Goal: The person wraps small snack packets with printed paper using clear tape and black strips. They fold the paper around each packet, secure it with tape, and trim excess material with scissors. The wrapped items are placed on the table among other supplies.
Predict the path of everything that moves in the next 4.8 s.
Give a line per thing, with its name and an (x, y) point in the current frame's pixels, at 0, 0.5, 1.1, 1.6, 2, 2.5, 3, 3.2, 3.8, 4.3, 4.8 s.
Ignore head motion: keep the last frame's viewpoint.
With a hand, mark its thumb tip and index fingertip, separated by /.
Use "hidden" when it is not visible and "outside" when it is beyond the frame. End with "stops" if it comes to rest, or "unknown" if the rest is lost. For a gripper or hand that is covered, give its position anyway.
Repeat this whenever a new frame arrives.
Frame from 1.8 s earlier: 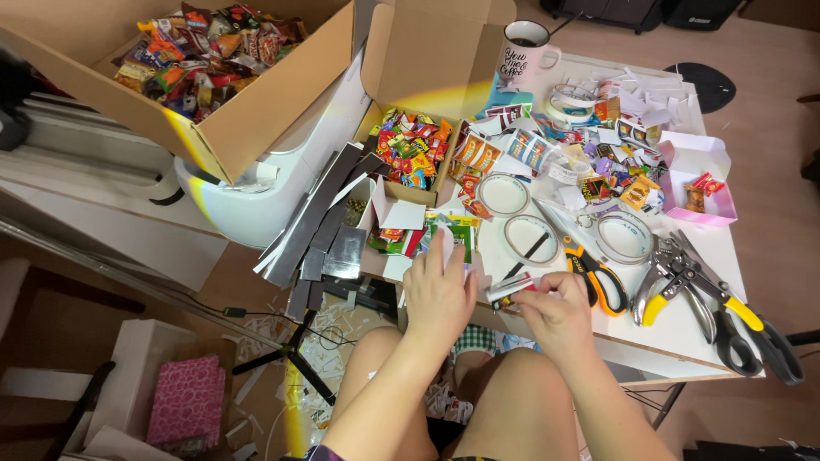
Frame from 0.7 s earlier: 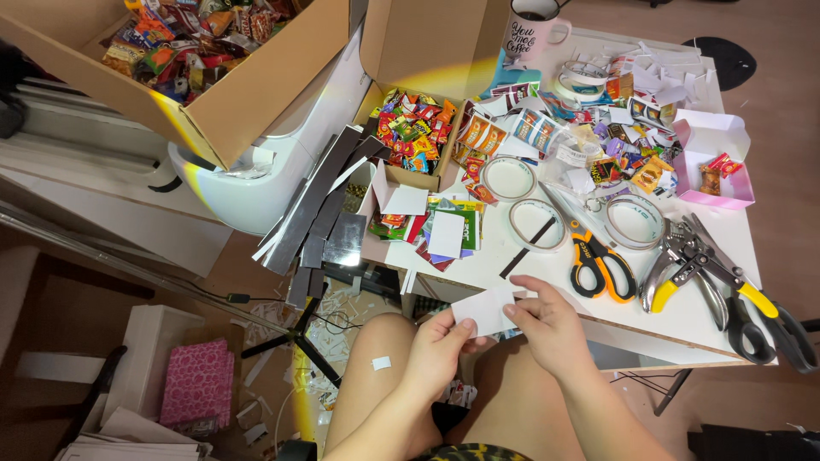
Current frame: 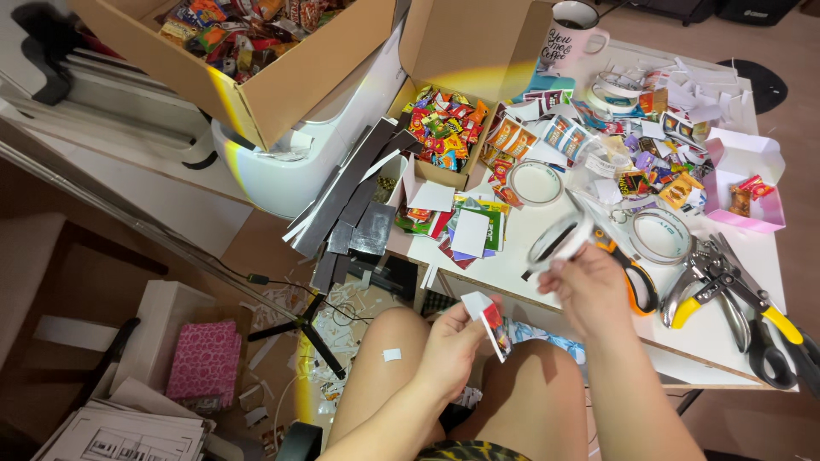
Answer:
red and black printed paper wrapper with white back: (488, 323) (485, 321) (493, 296) (496, 298) (508, 306) (508, 307) (504, 309) (510, 303) (500, 307) (494, 306) (491, 309)
white tape roll: (560, 242) (559, 278) (543, 319) (530, 347) (569, 300) (568, 301) (579, 307) (573, 306) (571, 307) (563, 309) (557, 317)
left hand: (493, 314)/(501, 302) (492, 311)/(497, 305) (490, 302)/(477, 310) (492, 308)/(478, 318) (495, 324)/(486, 315) (496, 327)/(489, 318) (506, 336)/(491, 314) (522, 338)/(505, 318) (508, 327)/(508, 315) (513, 328)/(515, 317) (507, 325)/(515, 311)
right hand: (553, 265)/(556, 259) (523, 300)/(528, 290) (506, 345)/(508, 344) (498, 374)/(499, 373) (533, 333)/(538, 324) (533, 333)/(536, 325) (538, 328)/(542, 319) (531, 331)/(534, 321) (531, 325)/(535, 315) (526, 325)/(530, 314) (519, 329)/(522, 323)

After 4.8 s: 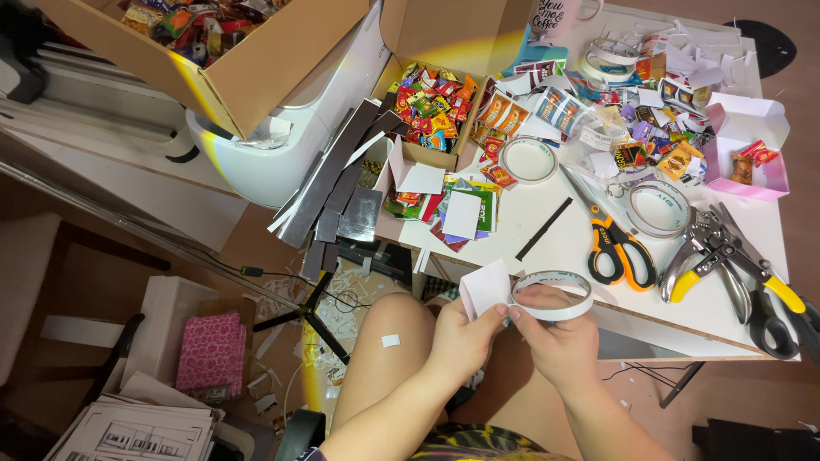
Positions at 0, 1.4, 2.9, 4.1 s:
red and black printed paper wrapper with white back: (486, 289) (472, 295) (493, 291) (497, 316)
white tape roll: (552, 295) (575, 291) (567, 285) (560, 282)
left hand: (502, 305)/(511, 291) (466, 297)/(480, 296) (490, 301)/(481, 287) (493, 316)/(496, 313)
right hand: (515, 309)/(517, 302) (578, 296)/(544, 279) (521, 313)/(537, 308) (519, 309)/(529, 302)

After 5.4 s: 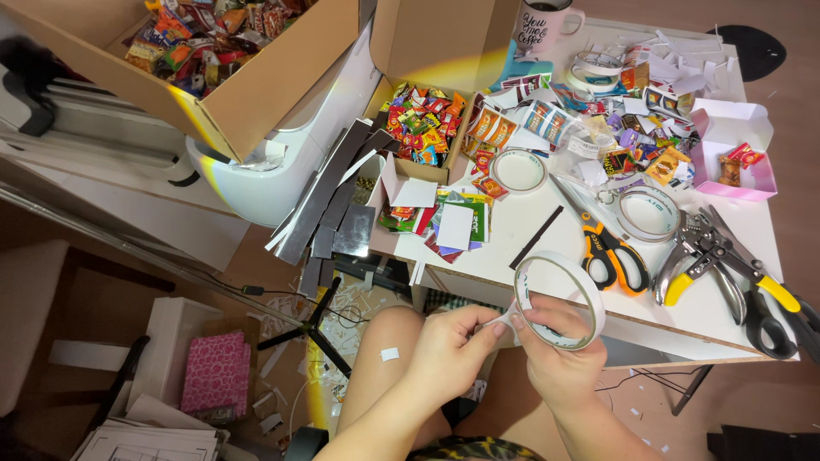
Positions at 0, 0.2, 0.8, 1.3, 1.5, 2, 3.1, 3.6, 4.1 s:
red and black printed paper wrapper with white back: (502, 325) (505, 325) (494, 324) (507, 335) (515, 336) (505, 336) (441, 331) (427, 319) (405, 303)
white tape roll: (559, 300) (562, 295) (548, 290) (578, 298) (591, 316) (597, 294) (532, 235) stops
left hand: (499, 326)/(503, 333) (492, 326)/(506, 325) (494, 308)/(500, 314) (504, 314)/(509, 321) (512, 319)/(516, 327) (493, 320)/(494, 325) (423, 327)/(416, 301) (398, 331)/(410, 330) (398, 329)/(393, 318)
right hand: (516, 320)/(526, 320) (515, 320)/(527, 317) (506, 320)/(515, 315) (525, 322)/(540, 319) (531, 329)/(545, 326) (537, 312)/(530, 302) (523, 261)/(532, 239) (432, 276)/(431, 278) (423, 282)/(425, 290)

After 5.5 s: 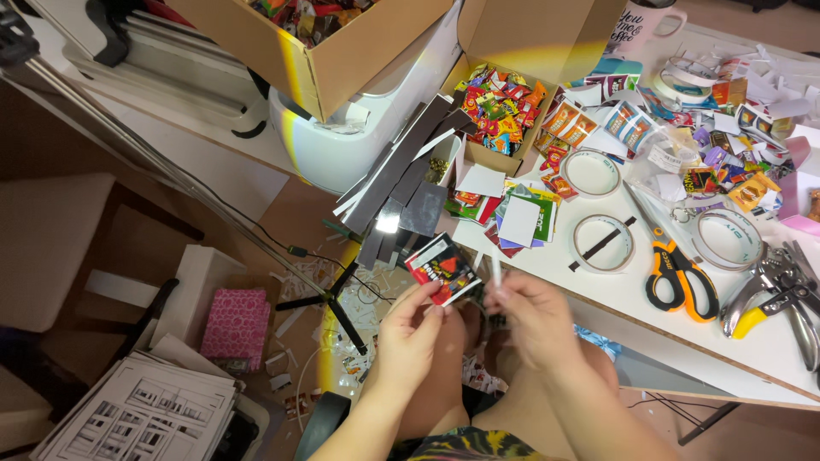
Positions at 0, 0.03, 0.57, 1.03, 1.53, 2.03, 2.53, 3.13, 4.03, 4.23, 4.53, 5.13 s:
red and black printed paper wrapper with white back: (443, 271) (446, 272) (524, 312) (528, 315) (525, 314) (519, 300) (526, 299) (531, 298) (527, 288) (524, 290) (507, 290) (522, 302)
narrow white tape strip: (496, 270) (504, 275) (525, 350) (524, 348) (521, 347) (523, 334) (530, 334) (534, 331) (551, 315) (535, 323) (523, 321) (507, 274)
left hand: (440, 308)/(440, 285) (442, 308)/(443, 284) (491, 329)/(514, 314) (493, 338)/(520, 322) (495, 343)/(520, 323) (500, 332)/(513, 313) (508, 334)/(521, 315) (515, 334)/(527, 317) (522, 328)/(523, 302) (516, 328)/(519, 306) (498, 326)/(498, 300) (496, 321)/(482, 279)
right hand: (499, 292)/(493, 296) (507, 292)/(502, 295) (555, 359)/(559, 372) (555, 358)/(555, 369) (551, 353)/(551, 364) (545, 341)/(544, 349) (551, 338)/(553, 342) (554, 333)/(558, 341) (526, 323)/(566, 273) (544, 317)/(582, 279) (608, 302)/(617, 279) (553, 320)/(559, 305)

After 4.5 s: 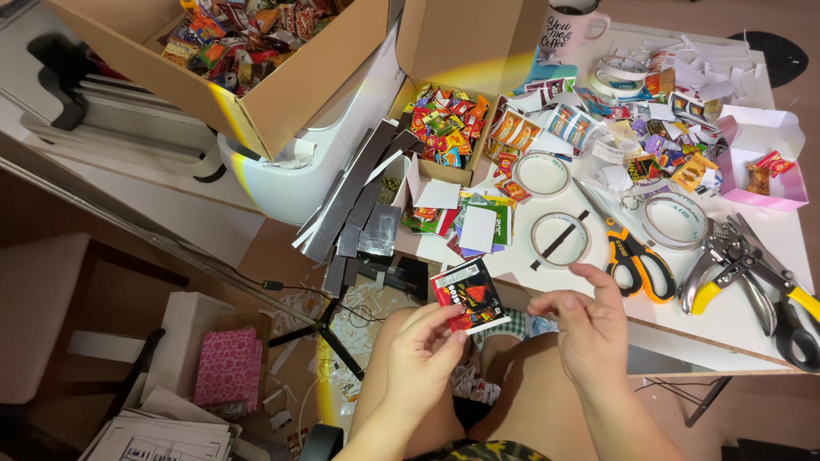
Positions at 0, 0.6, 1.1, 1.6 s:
red and black printed paper wrapper with white back: (468, 297) (486, 307) (489, 350) (487, 331)
narrow white tape strip: (487, 325) (468, 281) hidden hidden
left hand: (463, 333)/(460, 308) (459, 329)/(442, 290) (489, 340)/(484, 340) (451, 319)/(457, 309)
right hand: (565, 295)/(573, 271) (520, 320)/(524, 304) (503, 337)/(500, 314) (518, 333)/(506, 320)

